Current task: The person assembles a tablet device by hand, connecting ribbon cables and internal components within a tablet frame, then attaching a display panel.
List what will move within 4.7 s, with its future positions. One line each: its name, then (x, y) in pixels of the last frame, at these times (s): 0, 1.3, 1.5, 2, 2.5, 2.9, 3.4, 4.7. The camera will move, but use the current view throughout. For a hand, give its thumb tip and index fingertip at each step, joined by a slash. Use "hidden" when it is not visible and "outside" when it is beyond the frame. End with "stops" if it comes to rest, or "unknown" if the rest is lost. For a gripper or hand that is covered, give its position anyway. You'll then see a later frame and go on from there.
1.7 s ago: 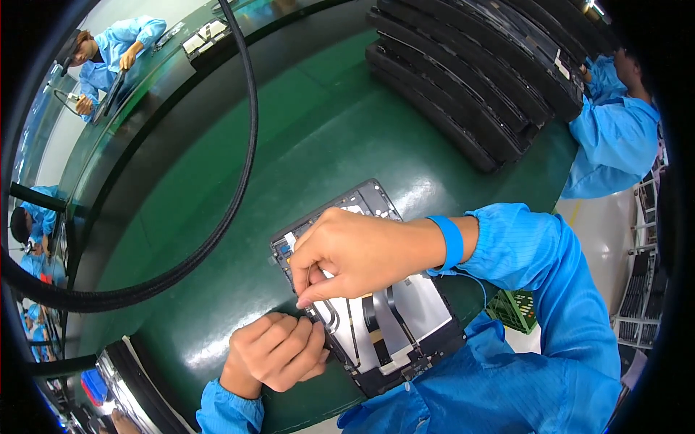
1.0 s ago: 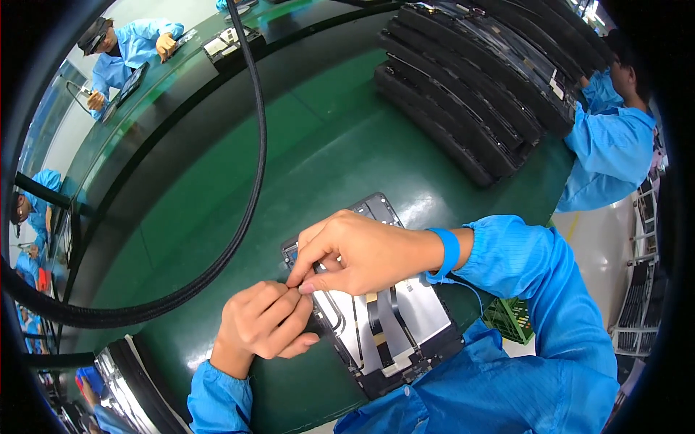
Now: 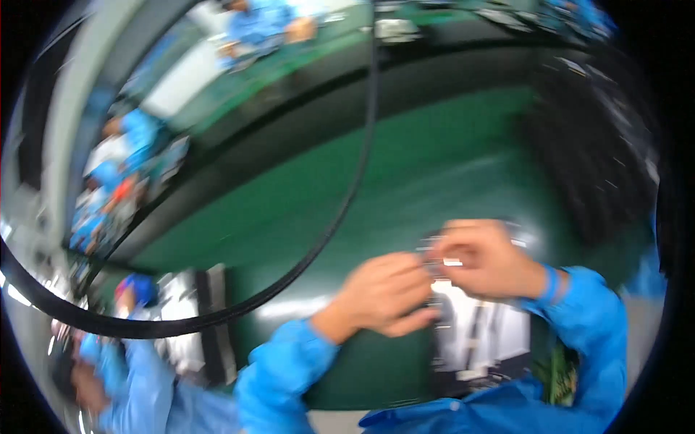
open black tablet assembly with ribbon cables: (478, 315) (318, 144) (296, 161) stops
open black tablet assembly with ribbon cables: (608, 114) (608, 114) (608, 114) (613, 103) (609, 148) (479, 289) (468, 304) (470, 289)
left hand: (426, 313)/(422, 288) (380, 167)/(379, 152) (395, 201)/(384, 198) (403, 215)/(404, 212) (418, 205)/(405, 178) (448, 250)/(449, 219) (420, 272)/(426, 238) (417, 285)/(435, 223)

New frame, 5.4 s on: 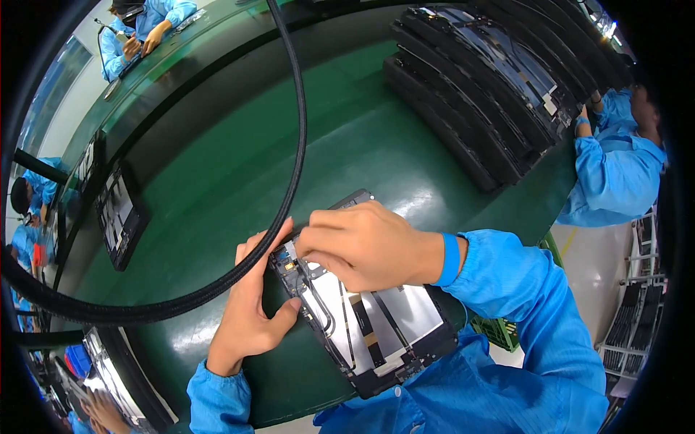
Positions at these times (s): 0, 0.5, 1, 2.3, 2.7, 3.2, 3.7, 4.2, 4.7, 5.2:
open black tablet assembly with ribbon cables: (363, 295) (364, 296) (369, 290) (369, 281) (369, 279) (373, 275) (374, 277) (376, 276) (381, 283) (383, 279)
left hand: (290, 308)/(290, 224) (289, 303)/(281, 222) (293, 295)/(295, 253) (301, 316)/(313, 288) (307, 313)/(314, 286) (309, 310)/(317, 283) (306, 310)/(309, 302) (304, 314)/(304, 301) (330, 306)/(352, 278) (399, 324)/(427, 284)
right hand: (320, 255)/(308, 248) (325, 264)/(318, 245) (322, 252)/(328, 238) (355, 245)/(339, 234) (341, 244)/(342, 224) (344, 248)/(351, 227) (353, 267)/(355, 244) (377, 246)/(373, 236) (384, 233)/(383, 213) (393, 225)/(383, 205)

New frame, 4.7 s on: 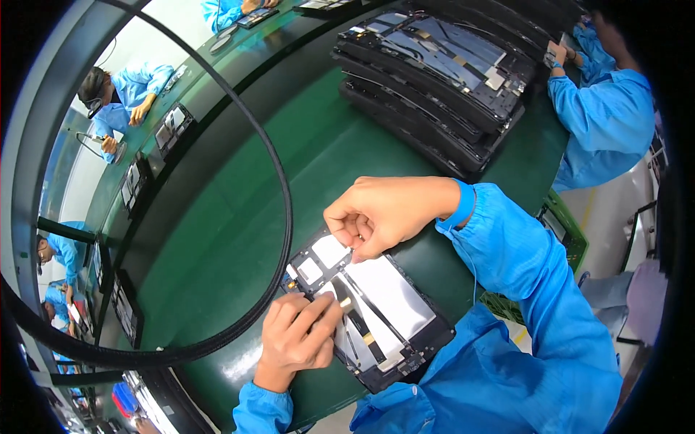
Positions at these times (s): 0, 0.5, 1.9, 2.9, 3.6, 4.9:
left hand: (325, 331)/(339, 305) (387, 341)/(405, 303) (374, 309)/(374, 274) (374, 301)/(372, 286) stops
right hand: (359, 262)/(356, 243) (368, 251)/(357, 234) (378, 246)/(358, 226) (349, 240)/(338, 218) (345, 227)/(343, 229) (375, 253)/(320, 208)

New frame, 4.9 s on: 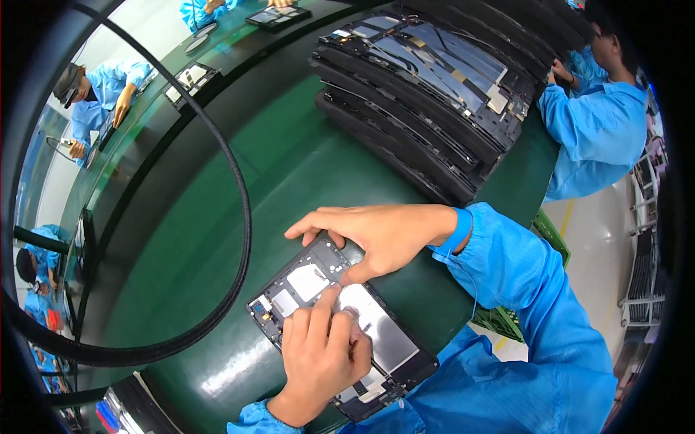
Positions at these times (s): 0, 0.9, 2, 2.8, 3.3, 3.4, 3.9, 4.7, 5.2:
open black tablet assembly with ribbon cables: (340, 325) (341, 327) (342, 335) (337, 338) (337, 338) (337, 338) (336, 339) (336, 345) (334, 348)
left hand: (347, 331)/(345, 321) (356, 328)/(348, 318) (349, 417)/(330, 390) (345, 417)/(324, 394) (325, 397)/(304, 378) (324, 399)/(304, 378) (322, 403)/(305, 379) (315, 402)/(300, 384) (310, 399)/(300, 383)
right hand: (351, 284)/(292, 236) (349, 284)/(296, 240) (339, 368)/(334, 364) (308, 347)/(300, 344) (302, 343)/(304, 341) (302, 343)/(303, 340) (303, 340)/(293, 338) (293, 345)/(285, 345) (280, 347)/(270, 347)

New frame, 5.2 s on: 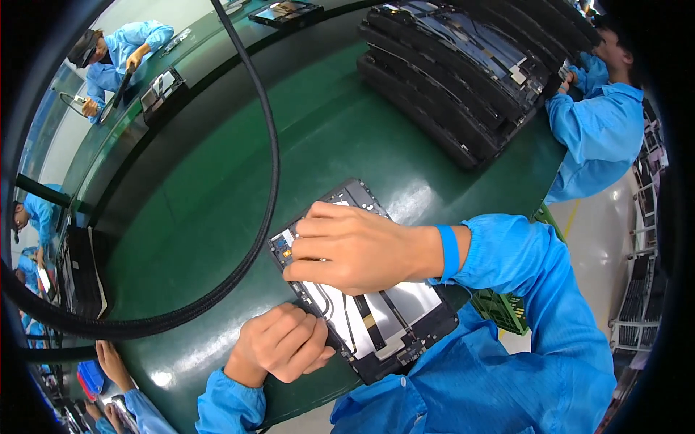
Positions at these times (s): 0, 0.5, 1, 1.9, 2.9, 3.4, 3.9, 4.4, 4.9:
open black tablet assembly with ribbon cables: (363, 282) (363, 277) (365, 284) (357, 285) (352, 286) (359, 286) (373, 293) (245, 163) (175, 163)
open black tablet assembly with ribbon cables: (465, 41) (465, 41) (465, 41) (465, 41) (465, 41) (465, 41) (465, 41) (461, 36) (447, 30)
left hand: (329, 342)/(319, 323) (323, 345)/(310, 320) (314, 344)/(306, 320) (309, 332)/(286, 288) (297, 310)/(293, 283) (293, 302)/(293, 282) (390, 374)/(415, 353) (263, 242)/(281, 216) (204, 207)/(205, 185)
right hand: (307, 276)/(297, 274) (297, 278)/(284, 268) (289, 283)/(278, 271) (293, 275)/(281, 270) (305, 272)/(286, 265) (299, 271)/(281, 262) (356, 195)/(331, 189) (478, 110)/(489, 65) (501, 82)/(486, 37)

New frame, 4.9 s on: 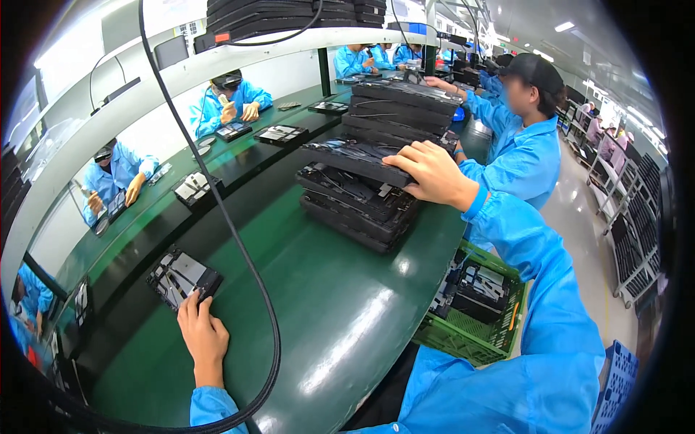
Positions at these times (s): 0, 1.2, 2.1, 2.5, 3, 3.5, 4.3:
open black tablet assembly with ribbon cables: (185, 280) (174, 292) stops
open black tablet assembly with ribbon cables: (361, 163) (326, 371) (321, 362) stops
left hand: (207, 319)/(206, 301) (265, 360)/(255, 330) (277, 377)/(263, 327) (278, 377)/(260, 328) (276, 378)/(259, 328) (278, 371)/(272, 323) (302, 388)/(315, 365)
right hand: (406, 184)/(386, 158) (290, 365)/(278, 355) (287, 345)/(289, 337) (300, 350)/(301, 342) (299, 350)/(299, 343) (303, 346)/(304, 339) (300, 343)/(300, 336)

